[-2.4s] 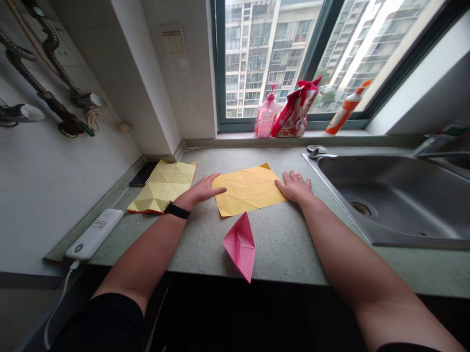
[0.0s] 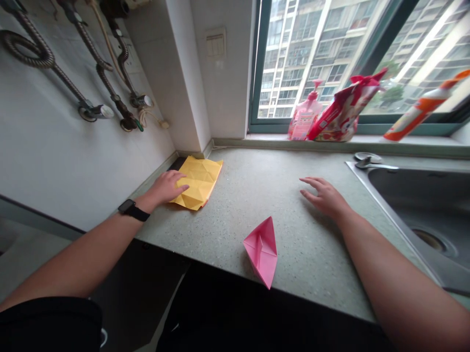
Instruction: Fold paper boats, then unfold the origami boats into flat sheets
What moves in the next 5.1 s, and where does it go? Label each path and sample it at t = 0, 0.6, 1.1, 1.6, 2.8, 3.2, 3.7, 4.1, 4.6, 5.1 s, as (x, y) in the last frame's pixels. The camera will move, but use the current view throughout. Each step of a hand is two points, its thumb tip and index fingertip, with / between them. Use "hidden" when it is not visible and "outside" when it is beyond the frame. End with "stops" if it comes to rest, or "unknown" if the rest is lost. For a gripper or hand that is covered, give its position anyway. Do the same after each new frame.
pink origami paper boat: (262, 250) (262, 250) (262, 250) (258, 238) (243, 179) (255, 185) (262, 190) (261, 193) stops
pink origami paper boat: (263, 256) (263, 256) (263, 256) (258, 244) (262, 240) (269, 244) stops
left hand: (185, 186)/(184, 177) (202, 187)/(199, 179) (211, 176)/(210, 175) (264, 217)/(257, 218) (237, 169)/(238, 171) (241, 173)/(242, 170) (248, 178)/(252, 176) stops
right hand: (301, 190)/(296, 181) (300, 190)/(296, 182) (300, 189)/(295, 181) (297, 190)/(292, 182) (269, 220)/(263, 214) (268, 184)/(266, 184) (260, 177)/(257, 178) stops

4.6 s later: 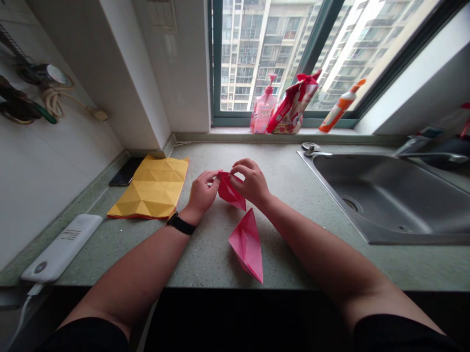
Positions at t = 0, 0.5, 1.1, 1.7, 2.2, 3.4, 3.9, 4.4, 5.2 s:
pink origami paper boat: (231, 191) (233, 191) (229, 184) (225, 176) (216, 172) (221, 172) (221, 173) (217, 172) (216, 173)
left hand: (221, 177)/(225, 174) (222, 178)/(226, 175) (225, 178)/(227, 180) (217, 175)/(218, 177) (211, 170)/(211, 173) (221, 174)/(219, 176) (220, 173)/(217, 178) (216, 177)/(216, 178) (217, 176)/(217, 177)
right hand: (229, 175)/(229, 178) (229, 174)/(229, 178) (234, 168)/(239, 172) (245, 156)/(248, 160) (224, 185)/(228, 185) (225, 178)/(232, 183) (229, 187)/(234, 192) (232, 178)/(232, 185) (227, 182)/(227, 182)

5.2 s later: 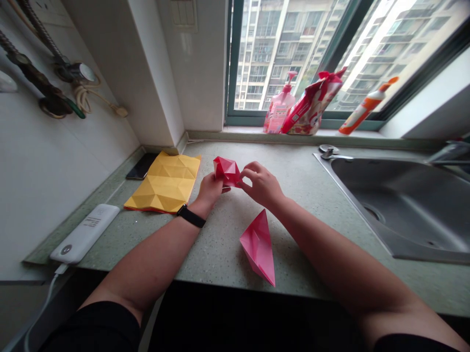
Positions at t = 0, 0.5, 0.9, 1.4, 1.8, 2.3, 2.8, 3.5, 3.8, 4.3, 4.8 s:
pink origami paper boat: (228, 172) (229, 170) (227, 163) (228, 163) (229, 155) (228, 157) (227, 162) (244, 169) (240, 173) (246, 160) (256, 149)
left hand: (229, 175)/(229, 175) (231, 175)/(231, 174) (227, 173)/(225, 171) (212, 159)/(218, 164) (208, 157)/(214, 163) (228, 167)/(226, 165) (234, 169)/(238, 166) (231, 170)/(227, 166) (221, 161)/(221, 161) (220, 168)/(213, 168) (213, 160)/(216, 159)
right hand: (239, 182)/(239, 181) (235, 182)/(241, 184) (253, 159)/(259, 164) (256, 166)/(262, 166) (257, 166)/(263, 165) (256, 157)/(265, 164) (247, 174)/(249, 166) (263, 164)/(269, 157) (264, 164)/(270, 158) (277, 156)/(287, 153) (294, 149)/(304, 148)

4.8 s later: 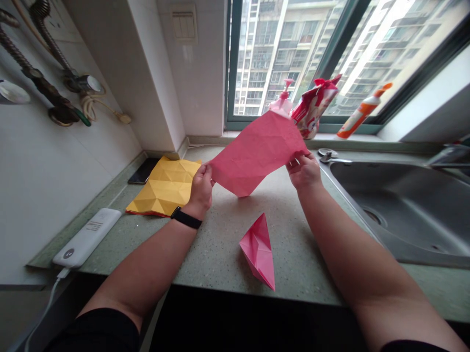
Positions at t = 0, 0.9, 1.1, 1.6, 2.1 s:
pink origami paper boat: (256, 154) (249, 193) stops
left hand: (213, 164)/(216, 164) (244, 204)/(248, 203) (244, 210)/(243, 190) (245, 225)/(239, 191) unknown
right hand: (293, 153)/(302, 152) (246, 190)/(243, 182) (242, 194)/(239, 185) (257, 183)/(261, 174) (246, 183)/(243, 171)

